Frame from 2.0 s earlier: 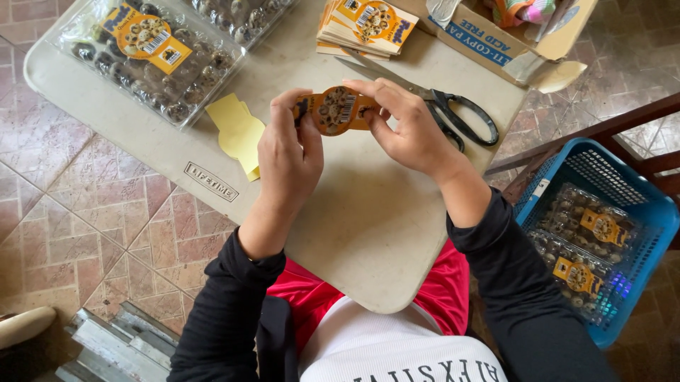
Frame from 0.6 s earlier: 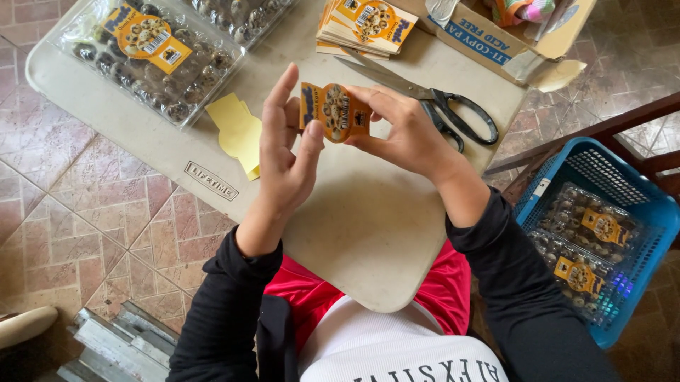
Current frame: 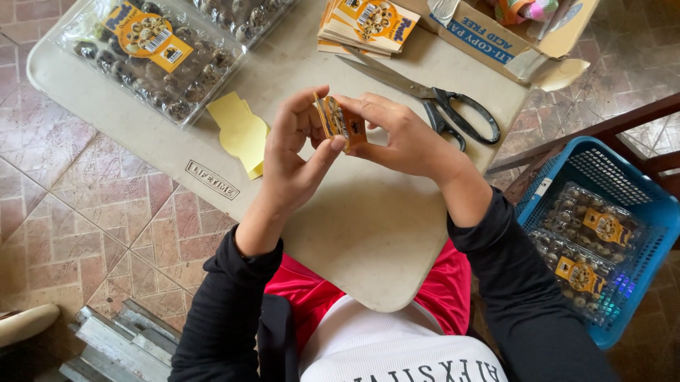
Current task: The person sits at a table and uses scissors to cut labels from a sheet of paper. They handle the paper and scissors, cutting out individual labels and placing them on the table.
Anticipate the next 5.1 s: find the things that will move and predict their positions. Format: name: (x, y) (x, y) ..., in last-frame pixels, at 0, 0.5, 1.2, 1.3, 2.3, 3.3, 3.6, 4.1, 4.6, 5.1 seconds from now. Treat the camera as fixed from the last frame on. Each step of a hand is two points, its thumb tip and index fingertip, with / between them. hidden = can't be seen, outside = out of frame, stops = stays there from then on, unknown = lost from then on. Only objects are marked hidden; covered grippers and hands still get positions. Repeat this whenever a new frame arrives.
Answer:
trimmed orange quail egg label: (337, 120) (335, 121) (336, 121) (335, 121) (332, 123) (329, 118) (327, 116) (326, 114) (324, 109) (327, 102)
left hand: (342, 137)/(323, 85) (339, 135)/(314, 84) (331, 128)/(317, 82) (333, 130)/(317, 83) (322, 133)/(310, 93) (319, 130)/(305, 98) (312, 129)/(303, 97) (302, 127)/(302, 95) (305, 118)/(241, 66) (286, 110)/(253, 75)
right hand: (344, 149)/(334, 96) (339, 150)/(331, 104) (341, 149)/(333, 94) (343, 150)/(335, 92) (341, 155)/(335, 106) (344, 151)/(347, 96) (346, 147)/(351, 113) (350, 142)/(353, 121) (350, 139)/(359, 114) (350, 132)/(362, 107)

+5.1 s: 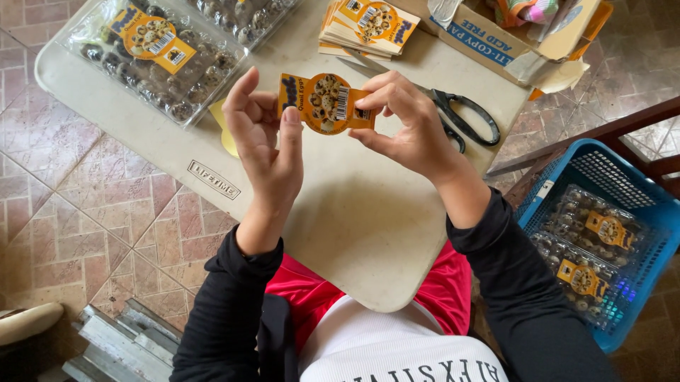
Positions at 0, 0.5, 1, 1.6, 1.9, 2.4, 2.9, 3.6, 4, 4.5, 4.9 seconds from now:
trimmed orange quail egg label: (327, 103) (320, 114) (289, 116) (260, 111) stops
rectangular quail egg label with cream border: (376, 21) (376, 21) (376, 21) (365, 19) (360, 18) (360, 30) (334, 79) (348, 137) (346, 146) (384, 125) (379, 127)
black-handled scissors: (429, 95) (429, 95) (429, 95) (429, 95) (429, 95) (429, 95) (429, 95) (452, 122) (474, 145) (494, 202) (460, 240)
left hand: (288, 111)/(255, 76) (279, 112)/(254, 79) (173, 130)/(132, 108) (210, 127)/(173, 96) (215, 116)/(191, 86) (238, 106)/(233, 84) (304, 115)/(307, 92) (337, 157)/(345, 146) (318, 154)/(318, 133) (370, 152)/(370, 141) (383, 161)/(380, 157)
right hand: (351, 133)/(363, 108) (364, 122)/(352, 120) (339, 120)/(321, 119) (333, 67)/(319, 67) (349, 32)/(361, 2) (345, 57)/(355, 14) (312, 112)/(327, 46) (476, 171)/(481, 139) (507, 192)/(509, 172) (503, 307)/(452, 260) (432, 306)/(434, 290)

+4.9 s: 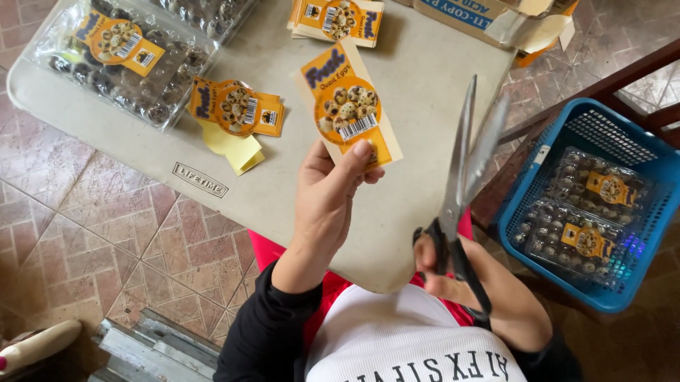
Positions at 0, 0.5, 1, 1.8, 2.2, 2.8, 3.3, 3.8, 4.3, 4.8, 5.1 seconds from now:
rectangular quail egg label with cream border: (347, 106) (376, 123) (379, 131) (363, 128) (363, 128) (365, 130) (370, 139) (358, 131) (355, 129) (354, 123) (292, 125)
black-handled scissors: (449, 214) (450, 243) (442, 243) (432, 233) (432, 233) (432, 234) (436, 237) (435, 236) (408, 227) (386, 218) (332, 207)
left hand: (362, 143)/(361, 139) (397, 163)/(395, 146) (398, 173)/(395, 155) (386, 169)/(386, 155) (387, 168)/(385, 154) (387, 169)/(386, 158) (391, 174)/(389, 163) (377, 164)/(379, 151) (373, 151)/(382, 162) (351, 142)/(354, 168) (292, 143)/(301, 143)
right hand: (427, 284)/(430, 267) (460, 323)/(431, 283) (458, 323)/(435, 290) (439, 302)/(441, 284) (439, 297)/(445, 283) (440, 299)/(444, 283) (446, 300)/(448, 287) (445, 302)/(443, 286) (413, 280)/(433, 262) (438, 266)/(437, 238) (498, 215)/(505, 206)

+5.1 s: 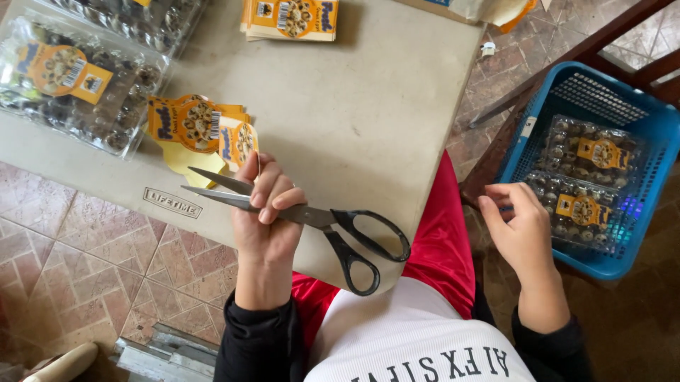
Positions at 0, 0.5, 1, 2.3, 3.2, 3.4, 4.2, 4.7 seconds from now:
rectangular quail egg label with cream border: (240, 144) (254, 140) (255, 141) (262, 147) outside outside outside (207, 16)
black-handled scissors: (307, 215) (321, 219) (324, 220) (321, 229) (327, 94) (324, 78) (303, 105) (298, 118)
left hand: (255, 156)/(262, 156) (271, 156)/(279, 158) (272, 157)/(278, 159) (278, 156)/(289, 165) (210, 26)/(228, 11) outside/(238, 15) (243, 36)/(259, 40) (234, 56)/(247, 62)
right hand: (483, 199)/(489, 189) (482, 202)/(507, 191) (487, 202)/(505, 192) (496, 176)/(517, 158) (333, 185)/(314, 121) (327, 166)/(312, 104) (319, 167)/(295, 137) (316, 183)/(293, 146)

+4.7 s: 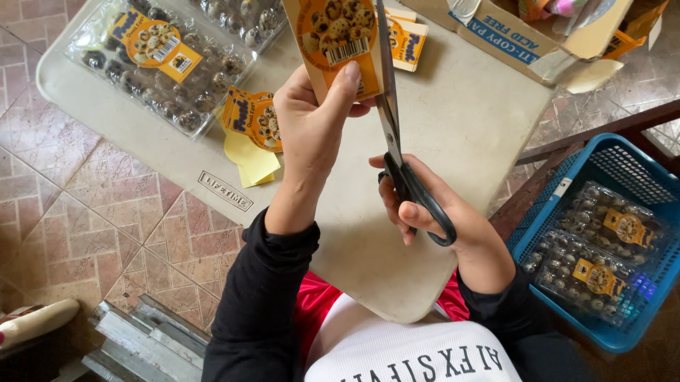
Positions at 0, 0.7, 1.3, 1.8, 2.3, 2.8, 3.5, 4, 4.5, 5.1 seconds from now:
rectangular quail egg label with cream border: (338, 28) (336, 36) (340, 42) (339, 45) (339, 49) stops
black-handled scissors: (391, 139) (389, 150) (396, 153) stops
left hand: (352, 70)/(356, 77) (352, 81)/(357, 82) (357, 85)/(362, 92) (357, 87)/(360, 95) (354, 88)/(360, 94) (356, 88)/(361, 95) (356, 90)/(360, 93) (357, 89)/(360, 93) (356, 89)/(361, 97) (356, 91)/(359, 101)
right hand: (402, 208)/(371, 163) (400, 218)/(370, 175) (400, 224)/(376, 177) (401, 225)/(376, 178) (402, 223)/(377, 178) (404, 224)/(376, 182) (404, 225)/(377, 182) (401, 222)/(377, 182) stops

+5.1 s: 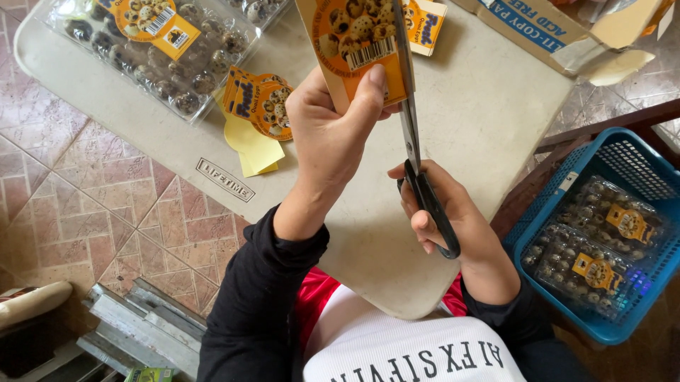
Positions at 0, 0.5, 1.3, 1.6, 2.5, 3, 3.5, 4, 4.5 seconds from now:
rectangular quail egg label with cream border: (357, 30) (359, 30) (372, 38) (373, 39) (385, 44) (385, 45) (365, 55) (374, 82) (383, 84)
black-handled scissors: (412, 147) (413, 148) (418, 144) (419, 146) (423, 144) (423, 144) (418, 152) (425, 157) (426, 159)
left hand: (377, 75)/(377, 86) (378, 75)/(377, 89) (393, 81)/(383, 106) (393, 83)/(384, 106) (399, 87)/(376, 119) (399, 87)/(375, 119) (368, 73)/(366, 81) (383, 77)/(385, 88) (390, 82)/(389, 93)
right hand: (414, 217)/(390, 178) (413, 216)/(390, 178) (422, 215)/(393, 175) (422, 215)/(394, 177) (431, 216)/(396, 175) (430, 216)/(396, 179) (425, 224)/(393, 183) (437, 230)/(393, 184) (439, 230)/(394, 179)

